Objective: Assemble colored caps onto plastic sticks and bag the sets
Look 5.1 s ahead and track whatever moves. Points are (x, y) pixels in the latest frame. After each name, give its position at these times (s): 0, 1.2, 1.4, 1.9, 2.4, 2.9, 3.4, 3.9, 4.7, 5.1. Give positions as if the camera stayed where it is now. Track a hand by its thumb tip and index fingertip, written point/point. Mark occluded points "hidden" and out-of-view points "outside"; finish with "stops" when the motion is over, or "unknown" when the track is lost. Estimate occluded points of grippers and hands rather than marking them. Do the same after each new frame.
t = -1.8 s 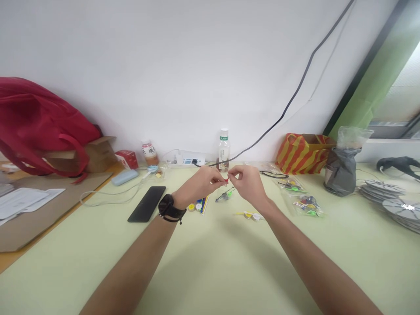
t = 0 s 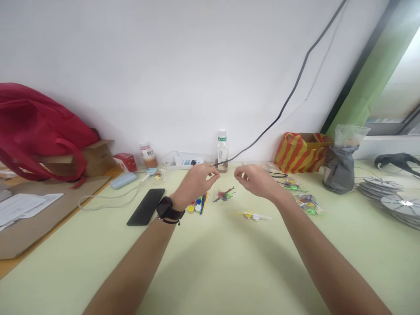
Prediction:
yellow stick with yellow cap: (248, 215) (248, 215) (245, 214) (244, 208) (240, 168) (234, 179) (230, 181) (232, 180) (227, 194) (226, 195)
left hand: (219, 176)/(221, 179) (223, 182)/(222, 184) (221, 181)/(221, 184) (220, 180)/(220, 183) (223, 182)/(223, 185) (224, 183)/(225, 187) (225, 183)/(225, 188) (227, 186)/(225, 185) (221, 178)/(221, 180) (219, 180)/(219, 183)
right hand: (241, 177)/(237, 181) (264, 212)/(260, 204) (260, 223)/(257, 215) (254, 205)/(254, 207) (250, 165)/(248, 168) (239, 173)/(235, 177) (238, 172)/(234, 176) (240, 171)/(236, 170) (232, 177)/(238, 185) (242, 177)/(242, 179)

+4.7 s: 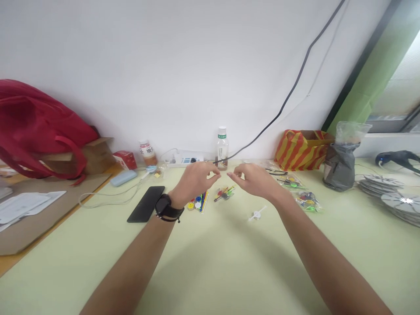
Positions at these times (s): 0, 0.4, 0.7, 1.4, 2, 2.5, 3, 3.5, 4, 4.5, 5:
clear zip bag: (223, 186) (222, 188) (222, 188) (221, 189) (224, 189) (224, 189) (220, 184) (218, 185) (230, 185) (230, 194) (227, 219)
red stick with red cap: (222, 193) (221, 195) (221, 195) (220, 196) (222, 196) (222, 195) (218, 191) (215, 192) (223, 189) (223, 197) (221, 224)
white stick with white cap: (257, 214) (257, 214) (257, 215) (235, 174) (226, 176) (227, 183) (225, 188) (222, 188) (234, 182) (233, 201) (233, 219)
left hand: (220, 175)/(220, 178) (218, 177)/(219, 180) (217, 177)/(218, 180) (218, 178)/(218, 181) (221, 178)/(221, 181) (221, 179)/(222, 182) (216, 173)/(217, 176) (218, 176)/(218, 179) (230, 171)/(232, 171) (231, 181)/(230, 180) (225, 200)/(225, 195)
right hand: (231, 174)/(238, 183) (241, 174)/(241, 176) (257, 224)/(251, 218) (237, 167)/(242, 172) (235, 169)/(233, 169) (236, 175)/(232, 172) (233, 177)/(233, 168) (230, 181)/(227, 177) (236, 165)/(238, 155) (244, 208)/(247, 211) (240, 202)/(238, 197)

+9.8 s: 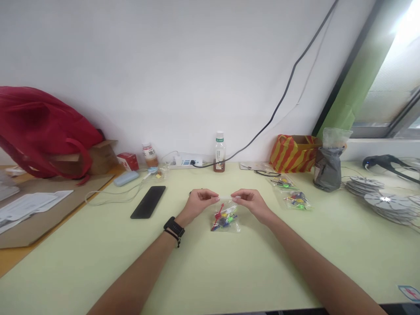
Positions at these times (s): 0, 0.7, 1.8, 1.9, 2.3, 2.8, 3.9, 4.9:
clear zip bag: (225, 215) (226, 211) (224, 217) (224, 218) (224, 218) (223, 214) (226, 221) (259, 183)
left hand: (220, 200)/(219, 196) (217, 197)/(219, 194) (223, 203)/(223, 199) (223, 203)/(224, 202) (222, 203)/(222, 204) (221, 202)/(221, 198) (223, 206)/(218, 208) (206, 192)/(205, 190)
right hand: (233, 200)/(231, 196) (237, 197)/(233, 195) (228, 201)/(227, 204) (227, 202)/(227, 206) (231, 203)/(229, 201) (232, 202)/(230, 197) (232, 207)/(234, 211) (254, 190)/(251, 193)

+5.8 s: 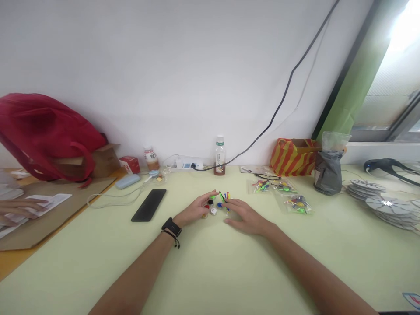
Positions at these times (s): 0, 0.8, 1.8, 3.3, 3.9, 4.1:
white cap: (213, 211) (216, 209) (218, 211) (224, 216) stops
white plastic stick: hidden hidden (245, 206) (228, 212) stops
left hand: (210, 212)/(221, 195) (220, 213)/(218, 208) (224, 219)/(223, 210) (227, 220)/(229, 215) (227, 223)/(229, 220) (228, 223)/(229, 221)
right hand: (227, 222)/(221, 205) (243, 205)/(238, 206) (256, 209)/(250, 210) (227, 219)/(231, 221) (230, 215)/(232, 217) (230, 214)/(232, 217)

